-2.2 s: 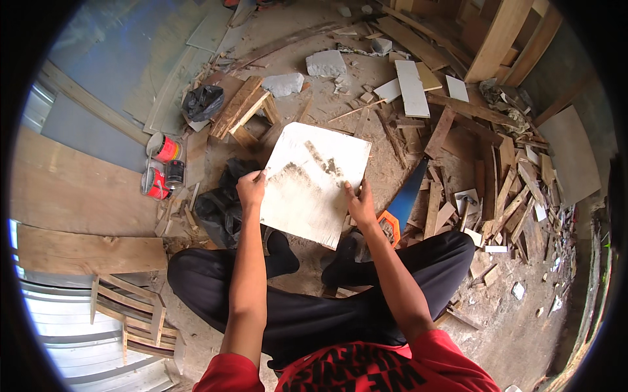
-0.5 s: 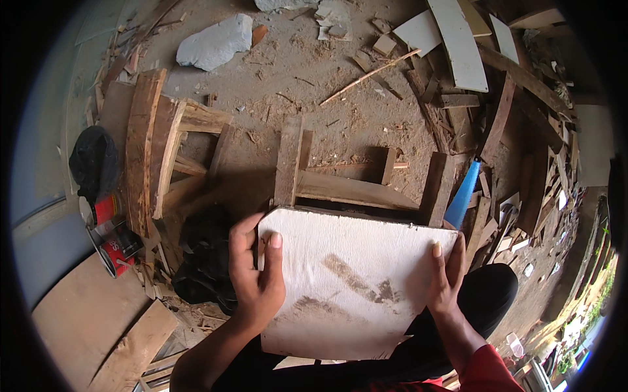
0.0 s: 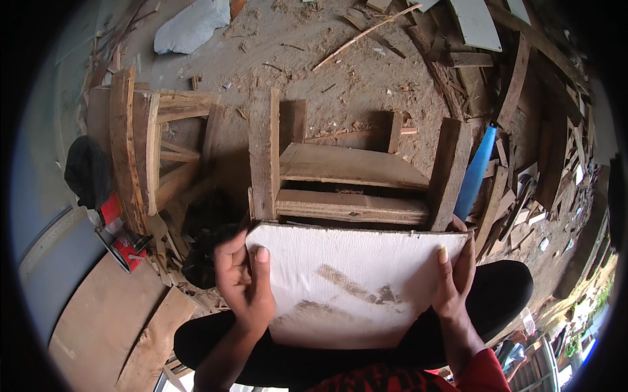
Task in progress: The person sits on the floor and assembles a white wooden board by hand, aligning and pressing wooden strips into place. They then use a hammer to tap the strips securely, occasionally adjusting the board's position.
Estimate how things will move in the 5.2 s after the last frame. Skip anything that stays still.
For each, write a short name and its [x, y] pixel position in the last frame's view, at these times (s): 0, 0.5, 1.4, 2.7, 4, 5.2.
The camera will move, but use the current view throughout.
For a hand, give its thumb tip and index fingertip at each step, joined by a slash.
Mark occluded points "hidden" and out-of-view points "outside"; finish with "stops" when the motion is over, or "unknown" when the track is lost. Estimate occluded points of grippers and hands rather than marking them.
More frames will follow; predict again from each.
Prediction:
stained white square board: [351, 287] [354, 270] [344, 253] [353, 256] [348, 233] [339, 198]
left hand: [261, 253]/[245, 231] [257, 220]/[244, 196] [245, 242]/[227, 221] [255, 229]/[239, 201] [250, 158]/[229, 136] unknown
right hand: [441, 253]/[449, 216] [444, 227]/[450, 204] [459, 238]/[464, 228] [450, 227]/[458, 202] [441, 164]/[447, 152] [415, 185]/[425, 167]

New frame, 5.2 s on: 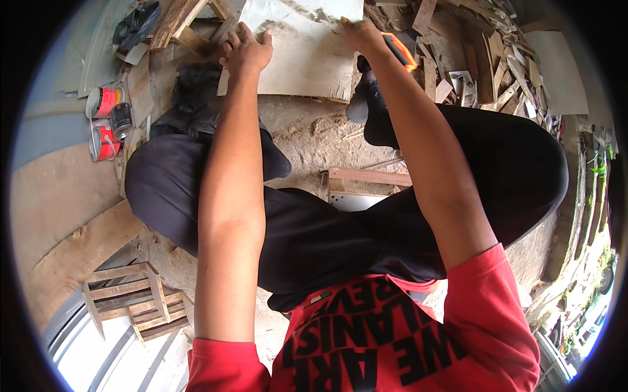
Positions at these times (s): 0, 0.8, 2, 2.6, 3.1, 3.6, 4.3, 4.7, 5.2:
stained white square board: [296, 41] [303, 39] [285, 43] [266, 47] [271, 50] [255, 34] [231, 45] [257, 55] [258, 51]
small wooden leg frame with white shelf panel: hidden hidden [309, 93] [299, 78] [312, 79] [326, 24] stops
right hand: [340, 17]/[353, 29] [340, 20]/[352, 32] [320, 39]/[329, 48] [350, 20]/[356, 29] [352, 11]/[355, 30] [310, 15]/[331, 13] [305, 24]/[303, 8] [330, 58]/[339, 46] [328, 56]/[345, 37]

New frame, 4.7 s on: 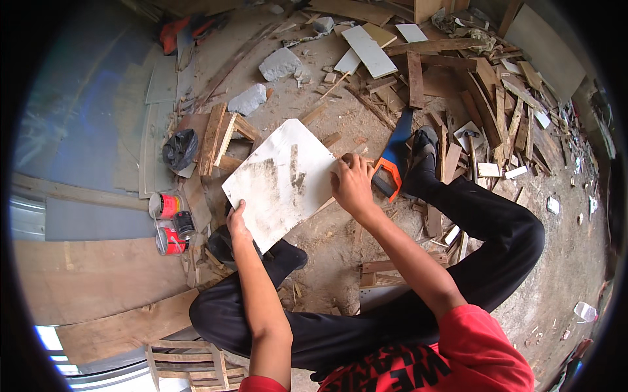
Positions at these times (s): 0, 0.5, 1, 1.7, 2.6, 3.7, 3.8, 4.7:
stained white square board: [282, 182] [282, 178] [281, 174] [300, 159] [309, 157] [308, 156] [308, 154] [277, 179]
left hand: [243, 200]/[243, 197] [244, 196]/[243, 194] [283, 132]/[268, 123] [302, 126]/[290, 120] [295, 122]/[284, 121] [295, 123]/[284, 121] [295, 123]/[284, 121] [285, 115]/[276, 116]
right hand: [335, 177]/[340, 163] [334, 174]/[342, 153] [313, 165]/[321, 139] [342, 142]/[341, 136] [324, 162]/[325, 170] [323, 145]/[321, 160] [323, 145]/[320, 160] [368, 178]/[353, 180]

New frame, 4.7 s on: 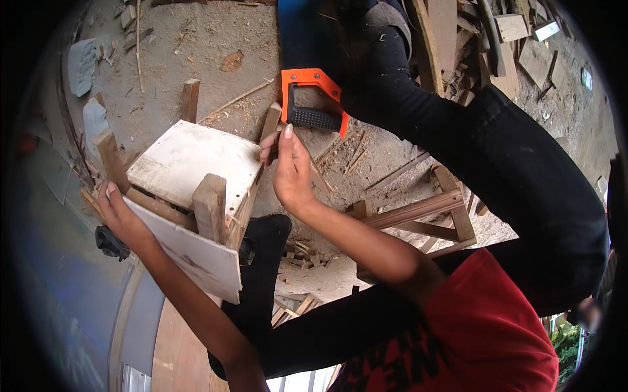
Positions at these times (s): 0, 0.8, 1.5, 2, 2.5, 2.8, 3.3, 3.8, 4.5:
stained white square board: [185, 250] [183, 233] [189, 249] [175, 252] [178, 252] [182, 250] [193, 236] [180, 243] [190, 244]
left hand: [110, 187]/[109, 181] [113, 172]/[112, 166] [114, 171]/[113, 169] [117, 182]/[120, 179] [115, 185]/[121, 179] [114, 180]/[120, 174] [117, 183]/[121, 178] [111, 196]/[121, 189] [115, 187]/[120, 182]
right hand: [285, 132]/[264, 144] [271, 166]/[249, 177] [181, 235]/[162, 199] [193, 240]/[168, 201] [194, 235]/[167, 201] [194, 232]/[169, 195] [141, 67]/[148, 80] [140, 134]/[155, 155] [153, 135]/[162, 132]

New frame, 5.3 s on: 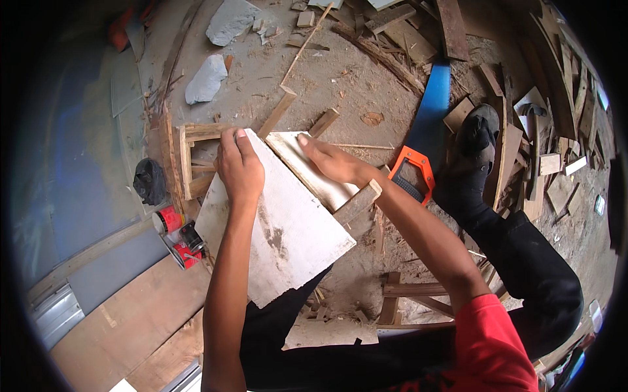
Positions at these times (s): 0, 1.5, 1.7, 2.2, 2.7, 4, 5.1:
stained white square board: [273, 223] [272, 224] [272, 225] [271, 223] [272, 222] [265, 209] [269, 209]
left hand: [240, 131]/[240, 131] [239, 132]/[239, 133] [240, 132]/[239, 133] [241, 131]/[239, 132] [242, 128]/[241, 128] [255, 124]/[239, 124] [247, 125]/[249, 121]
right hand: [302, 141]/[308, 133] [334, 156]/[338, 139] [330, 162]/[332, 147] [340, 176]/[331, 161] [415, 148]/[398, 141] [388, 205]/[386, 201] [365, 132]/[368, 123]

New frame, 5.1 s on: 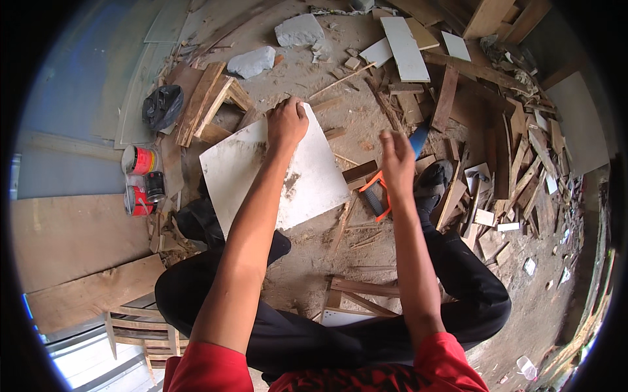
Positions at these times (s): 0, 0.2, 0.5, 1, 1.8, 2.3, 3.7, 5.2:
stained white square board: [275, 171] [275, 171] [274, 174] [274, 169] [274, 165] [279, 180] [275, 166] [288, 176]
left hand: [300, 103]/[299, 102] [305, 103]/[303, 103] [308, 103]/[304, 103] [276, 126]/[262, 107] [226, 168]/[225, 173] [230, 188]/[228, 191] [305, 162]/[280, 142] [257, 140]/[245, 134]
right hand: [381, 138]/[380, 137] [329, 163]/[342, 149] [329, 162]/[343, 148] [330, 156]/[347, 155] [320, 153]/[335, 149] [339, 173]/[351, 175] [334, 151]/[343, 147] [310, 121]/[311, 108]

